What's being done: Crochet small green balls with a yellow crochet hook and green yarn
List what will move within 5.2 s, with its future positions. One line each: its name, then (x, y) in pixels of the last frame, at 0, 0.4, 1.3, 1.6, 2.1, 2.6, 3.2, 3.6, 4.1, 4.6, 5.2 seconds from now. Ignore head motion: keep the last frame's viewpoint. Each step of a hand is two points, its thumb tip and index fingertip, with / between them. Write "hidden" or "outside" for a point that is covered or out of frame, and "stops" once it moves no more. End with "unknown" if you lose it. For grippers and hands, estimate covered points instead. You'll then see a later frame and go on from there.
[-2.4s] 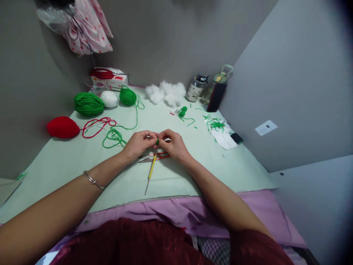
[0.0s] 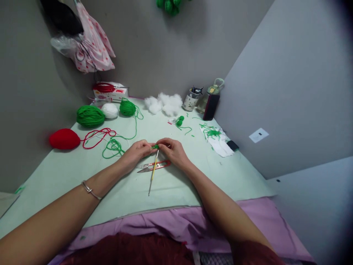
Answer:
yellow crochet hook: (153, 170) (150, 166) (150, 166) (150, 167) (150, 167) (149, 169) (170, 139) (169, 140) (175, 140) (195, 160) (193, 173)
small green crochet piece with working yarn: (156, 146) (151, 144) (150, 143) (151, 144) (151, 145) (150, 145) (151, 149) (154, 154) (158, 148) (175, 157) (170, 163)
red thread snips: (154, 167) (154, 167) (163, 146) (161, 147) (163, 141) (176, 142) stops
left hand: (156, 148)/(149, 150) (152, 144)/(143, 147) (150, 144)/(143, 146) (151, 144)/(144, 147) (151, 145)/(144, 147) (150, 143)/(147, 146) (155, 143)/(155, 150) (154, 143)/(154, 150) (160, 148)/(156, 150) (139, 149)/(137, 142) (62, 96)/(96, 120)
right hand: (160, 145)/(156, 146) (162, 156)/(161, 153) (163, 149)/(161, 144) (161, 150)/(159, 145) (165, 144)/(163, 140) (154, 157)/(150, 161) (157, 143)/(158, 149) (161, 141)/(158, 149) (162, 142)/(159, 142) (175, 159)/(180, 156) (172, 163)/(175, 163)

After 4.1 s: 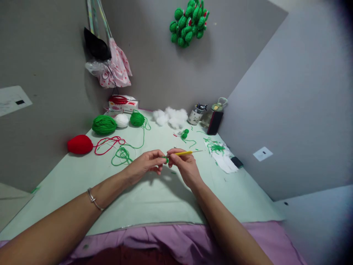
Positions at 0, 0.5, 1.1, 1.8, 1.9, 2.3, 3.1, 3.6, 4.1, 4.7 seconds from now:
yellow crochet hook: (183, 153) (202, 174) (201, 186) (192, 183) (191, 183) (195, 189) (191, 210) (200, 181) (208, 192) (198, 192)
small green crochet piece with working yarn: (167, 160) (183, 170) (178, 175) (172, 179) (170, 179) (171, 178) (172, 179) (170, 182) stops
left hand: (169, 160)/(164, 162) (150, 159)/(149, 153) (109, 117)/(129, 135) (174, 174)/(174, 162) (173, 173)/(174, 164) (173, 178)/(176, 168) (173, 178)/(171, 160) (173, 179)/(171, 163) stops
right hand: (171, 154)/(168, 154) (183, 171)/(187, 169) (180, 175)/(183, 175) (173, 178)/(178, 179) (174, 176)/(177, 176) (173, 180)/(179, 181) (177, 188)/(174, 179) (189, 176)/(181, 177) (192, 184)/(182, 184) (181, 182)/(174, 179)

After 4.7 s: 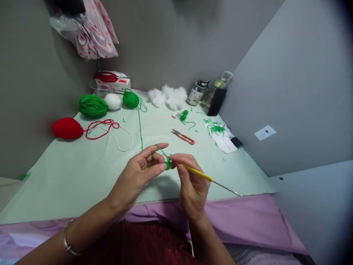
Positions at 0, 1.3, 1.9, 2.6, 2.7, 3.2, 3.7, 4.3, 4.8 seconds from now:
yellow crochet hook: (197, 173) (209, 187) (207, 172) (208, 171) (205, 166) (202, 161) (190, 202) (206, 173) (200, 171)
right hand: (179, 163)/(171, 160) (181, 174)/(170, 173) (189, 166)/(181, 167) (187, 164)/(179, 163) (187, 162)/(179, 164) (190, 160)/(182, 163) (173, 177)/(164, 172) (186, 166)/(177, 166) (177, 166)/(171, 164)

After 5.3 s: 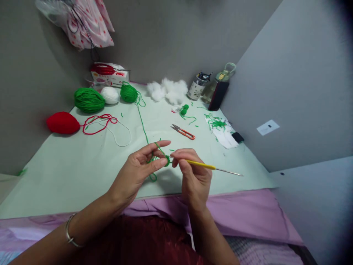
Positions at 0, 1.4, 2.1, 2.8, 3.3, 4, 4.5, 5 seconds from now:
yellow crochet hook: (200, 164) (208, 165) (201, 164) (200, 162) (207, 159) (204, 164) (209, 163) (200, 160)
right hand: (181, 158)/(174, 158) (189, 162)/(179, 160) (184, 158)/(176, 158) (180, 157)/(175, 156) (190, 158)/(182, 159) (186, 159)/(178, 160) (189, 158)/(181, 158) (183, 156)/(177, 157)

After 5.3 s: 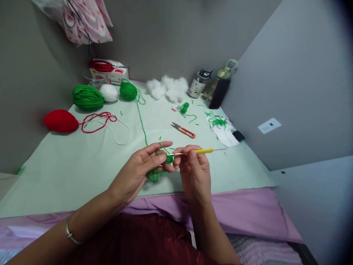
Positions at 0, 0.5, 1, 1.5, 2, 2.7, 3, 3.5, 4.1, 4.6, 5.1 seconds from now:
yellow crochet hook: (202, 152) (211, 164) (202, 179) (178, 191) (204, 159) (203, 179) (200, 189) (198, 184) (206, 172) (203, 167) (201, 158)
small green crochet piece with working yarn: (169, 159) (168, 160) (167, 159) (167, 157) (168, 159) (167, 159) (166, 157) (164, 157) (163, 159) (169, 163) (169, 166)
left hand: (170, 153)/(173, 144) (169, 156)/(170, 142) (169, 153)/(171, 143) (172, 156)/(172, 141) (172, 159)/(170, 142) (166, 158)/(169, 144) (168, 156)/(164, 136) (165, 155)/(163, 136) (167, 156)/(168, 141) (172, 159)/(171, 139) (173, 164)/(174, 146)
right hand: (190, 150)/(183, 152) (190, 160)/(182, 160) (181, 165)/(174, 160) (171, 168)/(166, 161) (185, 155)/(179, 155) (180, 169)/(171, 166) (177, 170)/(168, 168) (177, 169)/(168, 164) (186, 163)/(179, 160) (183, 161)/(176, 161) (189, 158)/(179, 161)

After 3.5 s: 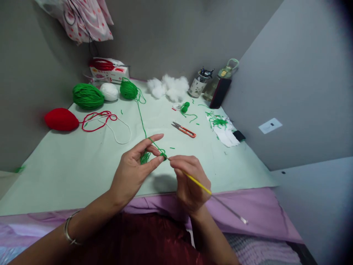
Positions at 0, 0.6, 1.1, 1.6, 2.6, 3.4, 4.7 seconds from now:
yellow crochet hook: (198, 183) (206, 172) (203, 166) (201, 157) (201, 162) (210, 168) (212, 168)
small green crochet piece with working yarn: (164, 157) (163, 158) (169, 163) (169, 166) (171, 162) (164, 158) (168, 159)
left hand: (165, 155)/(163, 135) (167, 155)/(168, 141) (172, 158)/(171, 138) (173, 163)/(174, 145) (174, 160)/(172, 141) (169, 155)/(172, 143) (167, 155)/(170, 141)
right hand: (176, 169)/(168, 163) (186, 163)/(179, 159) (183, 161)/(176, 161) (189, 158)/(179, 160) (182, 156)/(176, 155) (187, 160)/(180, 157) (190, 161)/(182, 161)

